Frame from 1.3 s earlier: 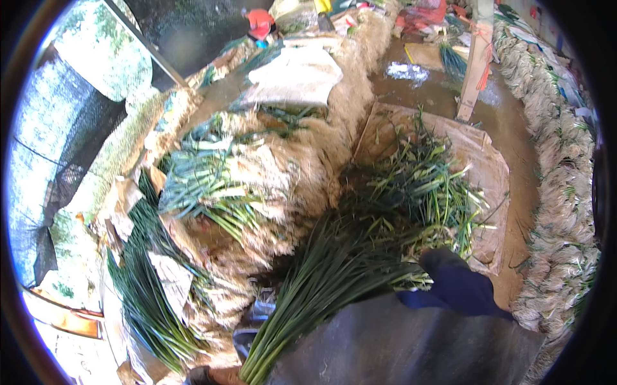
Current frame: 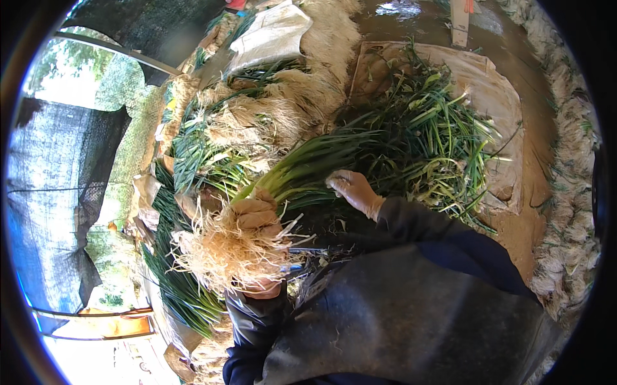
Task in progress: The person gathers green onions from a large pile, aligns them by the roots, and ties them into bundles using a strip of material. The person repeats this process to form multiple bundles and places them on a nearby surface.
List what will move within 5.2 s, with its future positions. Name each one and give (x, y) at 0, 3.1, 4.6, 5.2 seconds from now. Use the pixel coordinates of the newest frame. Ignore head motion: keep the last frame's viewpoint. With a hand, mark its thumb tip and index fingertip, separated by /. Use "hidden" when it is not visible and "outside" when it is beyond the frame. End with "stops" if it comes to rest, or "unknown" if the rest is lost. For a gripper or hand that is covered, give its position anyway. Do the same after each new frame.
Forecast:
large bunch of green onions: (284, 178) (287, 259) (295, 234) (293, 242)
left hand: (227, 204)/(257, 187) (282, 355)/(284, 348) (291, 302)/(291, 296) (288, 301)/(287, 295)
right hand: (330, 182)/(327, 182) (462, 153)/(463, 158) (446, 176)/(449, 173) (411, 193)/(414, 193)

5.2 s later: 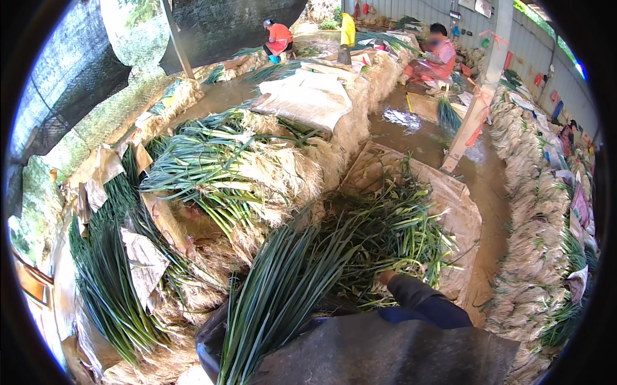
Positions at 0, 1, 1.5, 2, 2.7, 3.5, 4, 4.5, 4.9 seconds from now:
large bunch of green onions: (273, 298) (256, 346) (117, 293) (122, 318) (120, 304) stops
small bunch of green onions: hidden hidden hidden hidden hidden (209, 170) (209, 242) (216, 249) (215, 257)
left hand: (251, 355)/(249, 349) outside (144, 343)/(154, 332) (132, 336)/(141, 336) (151, 368)/(149, 368) (178, 337)/(173, 328) (260, 282)/(265, 277) (281, 301)/(277, 298) (267, 303)/(266, 302)
right hand: (373, 283)/(374, 283) (290, 325)/(290, 325) (125, 269)/(127, 268) (242, 268)/(240, 271) (286, 135)/(284, 136) (240, 185)/(239, 181) (251, 246)/(247, 244) (271, 266)/(269, 274) (270, 269)/(270, 277)

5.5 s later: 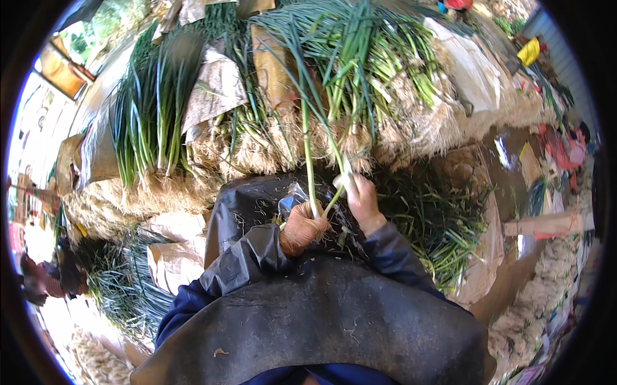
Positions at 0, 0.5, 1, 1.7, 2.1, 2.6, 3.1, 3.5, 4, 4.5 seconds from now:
small bunch of green onions: (313, 135) (332, 130) (328, 129) (309, 125) (318, 123) (320, 132) (315, 132) (308, 129) (317, 137) (319, 139)
left hand: (330, 218)/(326, 220) (334, 237)/(333, 233) (329, 232)/(326, 229) (325, 215)/(317, 212) (321, 216)/(317, 209) (334, 229)/(333, 220) (332, 222)/(329, 215) (332, 221)/(328, 217) (333, 222)/(338, 229) (332, 226)/(341, 227)
right hand: (344, 180)/(338, 187) (336, 154)/(329, 163) (381, 197)/(380, 196) (416, 197)/(416, 202) (325, 224)/(323, 214) (334, 199)/(331, 200) (346, 219)/(353, 209) (347, 229)/(348, 229) (332, 204)/(330, 205) (375, 211)/(376, 201)

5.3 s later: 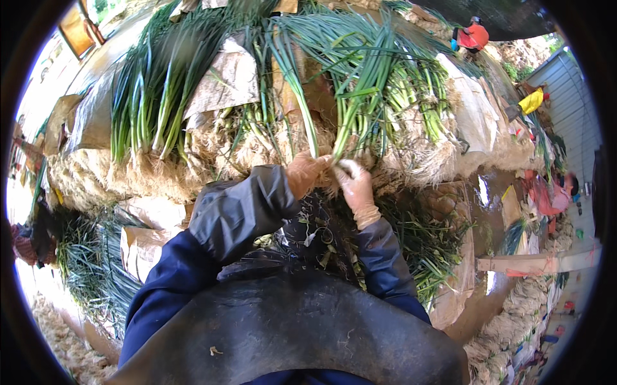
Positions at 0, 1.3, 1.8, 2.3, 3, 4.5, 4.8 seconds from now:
small bunch of green onions: (303, 106) (322, 162) (321, 165) (320, 162) (320, 156) (323, 161) (322, 169)
left hand: (327, 157)/(330, 159) (317, 236)/(333, 236) (327, 244)/(327, 242) (328, 238)/(330, 237) (324, 237)/(323, 240) (331, 240)/(338, 244) (333, 262)/(336, 256)
right hand: (337, 166)/(339, 160) (336, 205)/(324, 205) (335, 189)/(338, 188) (334, 191)/(334, 194) (333, 190)/(331, 192) (371, 247)/(374, 243) (321, 149)/(327, 134)

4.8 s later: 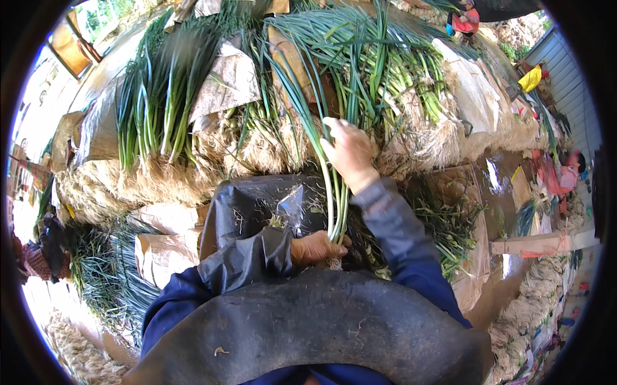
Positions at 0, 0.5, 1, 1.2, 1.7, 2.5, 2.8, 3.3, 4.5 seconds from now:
small bunch of green onions: (328, 159) (300, 147) (285, 141) (304, 148) (309, 154) (319, 156) (311, 152) (313, 154) (301, 149)
left hand: (346, 251)/(349, 245) (323, 239)/(331, 238) (312, 208)/(320, 202) (327, 215)/(333, 212) (329, 219)/(332, 214) (335, 224)/(339, 231) (326, 212)/(332, 223) (330, 228)/(337, 231) (322, 205)/(324, 202)
right hand: (326, 140)/(330, 125) (335, 196)/(336, 193) (338, 179)/(342, 180) (332, 217)/(334, 217) (351, 170)/(330, 170) (345, 176)/(335, 183) (361, 220)/(368, 219) (344, 210)/(344, 215) (326, 213)/(328, 207)

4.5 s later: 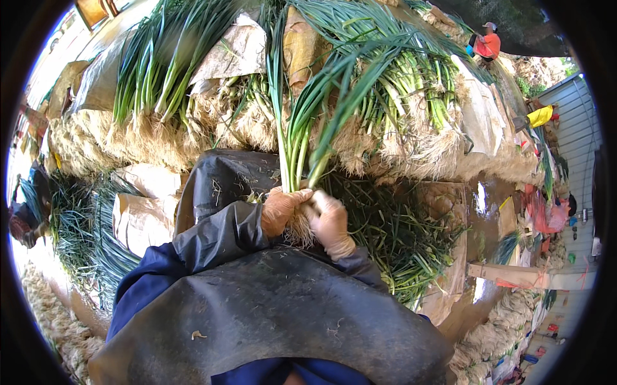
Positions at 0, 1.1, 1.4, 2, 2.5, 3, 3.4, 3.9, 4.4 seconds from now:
small bunch of green onions: (297, 130) (312, 146) (303, 136) (307, 149) (313, 150) (229, 35) (293, 101) (295, 120) (302, 133)
left hand: (307, 191)/(310, 188) (317, 213)/(323, 217) (310, 201)/(312, 203) (300, 220)/(305, 219) (302, 223)/(307, 225) (113, 107)/(118, 93) (296, 169)/(303, 168) (305, 193)/(308, 191) (312, 209)/(314, 204)
right hand: (310, 199)/(314, 193) (336, 187)/(320, 193) (332, 223)/(335, 232) (347, 191)/(350, 190) (326, 200)/(337, 196) (360, 203)/(355, 205) (344, 124)/(351, 126) (323, 161)/(325, 164) (335, 175)/(336, 178)

